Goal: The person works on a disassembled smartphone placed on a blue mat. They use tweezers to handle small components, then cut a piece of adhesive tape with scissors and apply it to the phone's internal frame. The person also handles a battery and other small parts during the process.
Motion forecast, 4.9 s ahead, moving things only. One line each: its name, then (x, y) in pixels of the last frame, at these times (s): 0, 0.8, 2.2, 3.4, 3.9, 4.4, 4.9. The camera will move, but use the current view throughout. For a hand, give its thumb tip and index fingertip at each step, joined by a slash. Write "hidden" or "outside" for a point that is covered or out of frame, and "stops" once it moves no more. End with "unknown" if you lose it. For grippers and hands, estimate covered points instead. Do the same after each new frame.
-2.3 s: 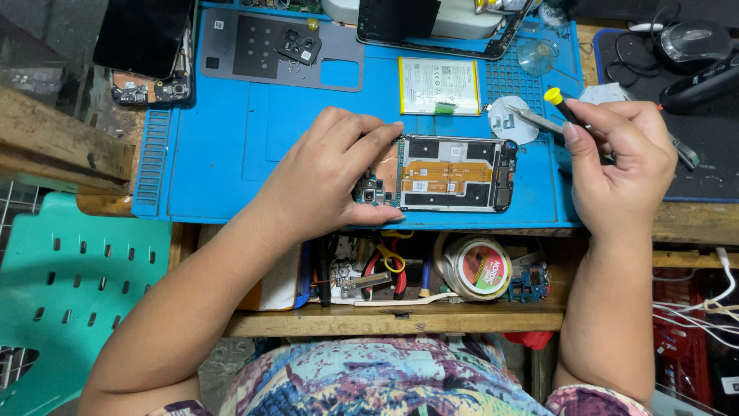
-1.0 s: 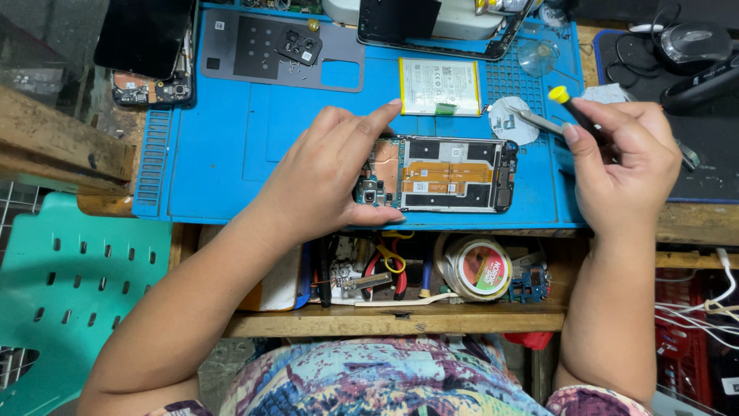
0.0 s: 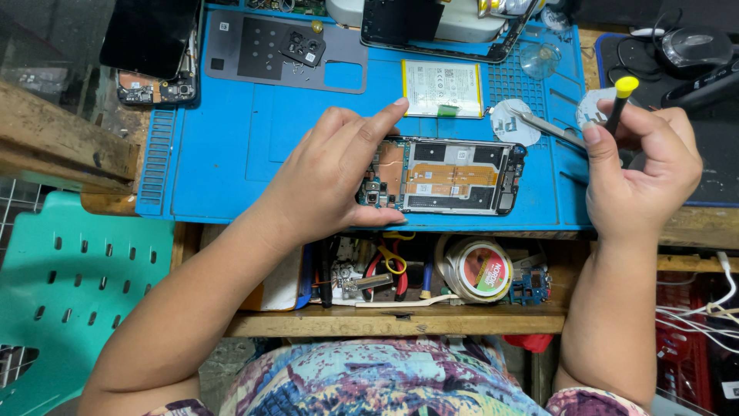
black screwdriver with yellow cap: (613, 119) (660, 129) (576, 143) (535, 129) stops
left hand: (401, 226)/(400, 100) (403, 220)/(400, 132) (402, 217)/(400, 133) (402, 222)/(400, 131) (401, 222)/(399, 132) (402, 222)/(400, 131) (401, 221)/(396, 126)
right hand: (589, 133)/(607, 118) (620, 122)/(647, 123) (569, 142)/(589, 143) (564, 140)/(574, 136) (536, 158)/(535, 142) (518, 175)/(496, 152) (512, 180)/(495, 163)

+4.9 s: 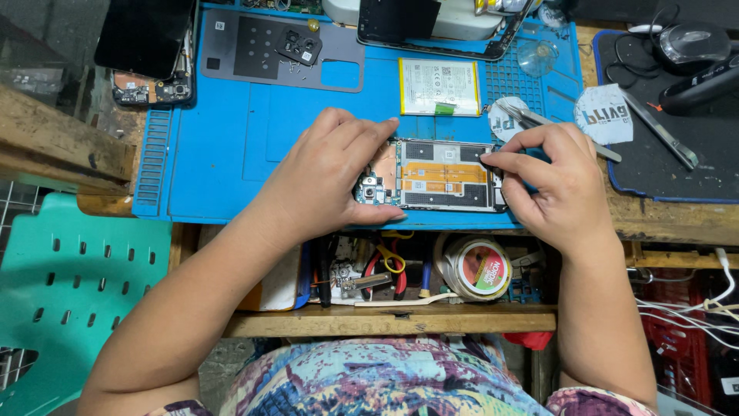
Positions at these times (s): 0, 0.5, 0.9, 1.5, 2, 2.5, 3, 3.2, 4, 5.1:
metal tweezers: (557, 129) (557, 129) (557, 129) (557, 129) (557, 129) (557, 129) (557, 129) (557, 129) (560, 132) (572, 98)
left hand: (399, 217)/(392, 123) (398, 222)/(413, 112) (398, 226)/(416, 121) (399, 225)/(414, 120) (389, 216)/(403, 99) (386, 205)/(399, 102) (379, 188)/(403, 142) (392, 198)/(405, 145) (399, 216)/(417, 194) (402, 218)/(416, 196)
right hand: (509, 176)/(491, 159) (499, 166)/(508, 140) (503, 163)/(510, 142) (507, 159)/(507, 144) (444, 220)/(448, 195) (449, 203)/(453, 192) (464, 196)/(472, 182) (461, 198)/(471, 185) (572, 134)/(572, 125) (586, 117)/(579, 93)

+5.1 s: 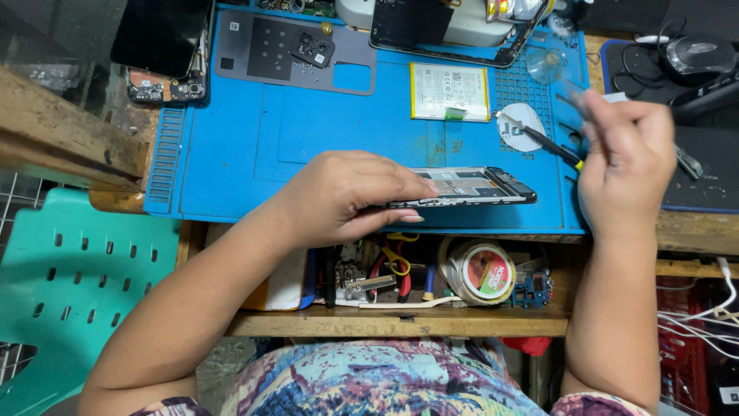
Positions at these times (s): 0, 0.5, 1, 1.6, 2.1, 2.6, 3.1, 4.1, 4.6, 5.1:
metal tweezers: (583, 106) (532, 167) (509, 185) (508, 185) stops
right hand: (594, 125)/(588, 101) (539, 169)/(525, 165) (518, 193)/(493, 182) (504, 194)/(486, 190) (501, 197)/(484, 190) (500, 201)/(485, 188) (502, 196)/(484, 192) (496, 196)/(482, 193) stops

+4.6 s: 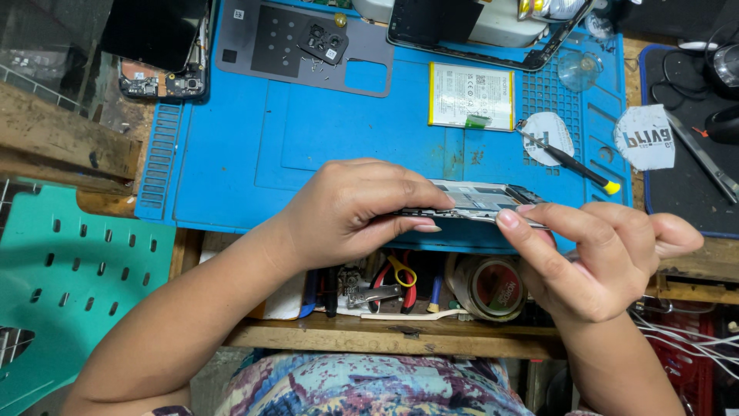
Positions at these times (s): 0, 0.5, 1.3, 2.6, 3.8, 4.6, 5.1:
metal tweezers: (528, 220) (532, 219) (535, 223) (529, 221) (528, 222) (608, 145) (617, 155)
right hand: (510, 223)/(497, 215) (514, 221)/(499, 215) (514, 218)/(499, 218) (513, 220)/(500, 219) (513, 225)/(499, 222) (591, 142)/(594, 134) outside

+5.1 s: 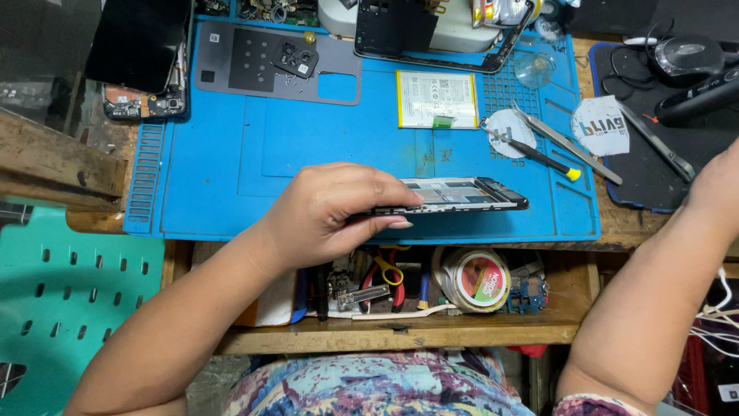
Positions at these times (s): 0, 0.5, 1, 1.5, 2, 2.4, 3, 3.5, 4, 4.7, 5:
disassembled smartphone frame: (440, 196) (439, 198) (430, 212) (428, 213) (435, 208) (438, 204) (442, 196) (430, 189) stops
white tape roll with yellow core: hidden hidden hidden hidden hidden hidden (482, 283) (496, 317) (477, 293) (464, 288) (489, 291)
round container with red label: (480, 280) (480, 280) (480, 280) (480, 280) (480, 280) (480, 280) (480, 280) (480, 280) (461, 272) hidden hidden
left hand: (401, 226)/(414, 203) (402, 228)/(412, 206) (392, 250)/(412, 236) (394, 252)/(411, 241) (397, 239)/(412, 224) (398, 230)/(412, 214) (398, 223)/(412, 203) (387, 212)/(411, 205) stops
right hand: (693, 116)/(695, 106) (702, 116)/(700, 102) (663, 131)/(659, 118) (642, 125)/(657, 115) (637, 131)/(652, 115) (602, 253)/(609, 237) (454, 307)/(476, 257) (492, 328)/(485, 253) (471, 303)/(473, 246) (470, 308)/(469, 249) (491, 303)/(498, 251)

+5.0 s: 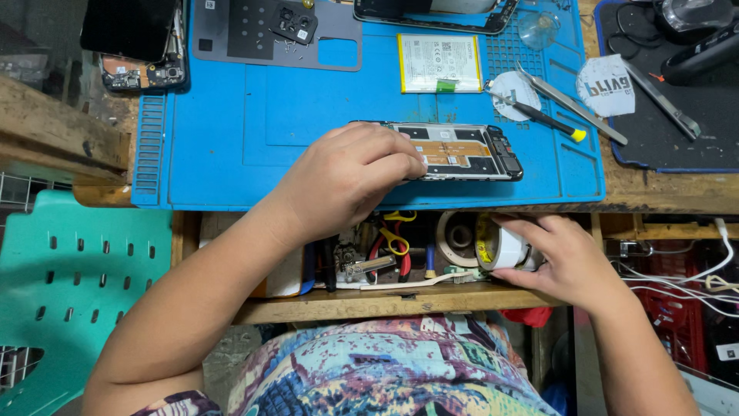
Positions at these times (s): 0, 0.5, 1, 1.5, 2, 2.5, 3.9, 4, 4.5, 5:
disassembled smartphone frame: (433, 151) (435, 153) (432, 150) (433, 151) (426, 160) stops
white tape roll with yellow core: (501, 245) (519, 257) (519, 257) (519, 257) (519, 257) (519, 257) (519, 257) (519, 257) (519, 257) hidden
beige masking tape roll: (462, 238) (459, 240) (472, 249) (486, 257) (518, 273) (442, 196) (406, 192) (407, 191) (415, 197) (423, 209)
left hand: (398, 182)/(415, 169) (401, 184)/(416, 171) (400, 181)/(413, 168) (400, 181)/(413, 170) (413, 202)/(406, 179) (416, 317)/(425, 118) (417, 256)/(435, 131) (416, 248)/(437, 136) (419, 242)/(452, 164) (440, 267)/(450, 165)
right hand: (499, 274)/(504, 222) (457, 250)/(465, 251) (454, 243)/(459, 250) (493, 274)/(479, 236) (545, 336)/(559, 293) (431, 256)/(455, 224) (463, 212)/(489, 209) (462, 216)/(491, 213) (459, 205)/(467, 194) (457, 197)/(485, 192)

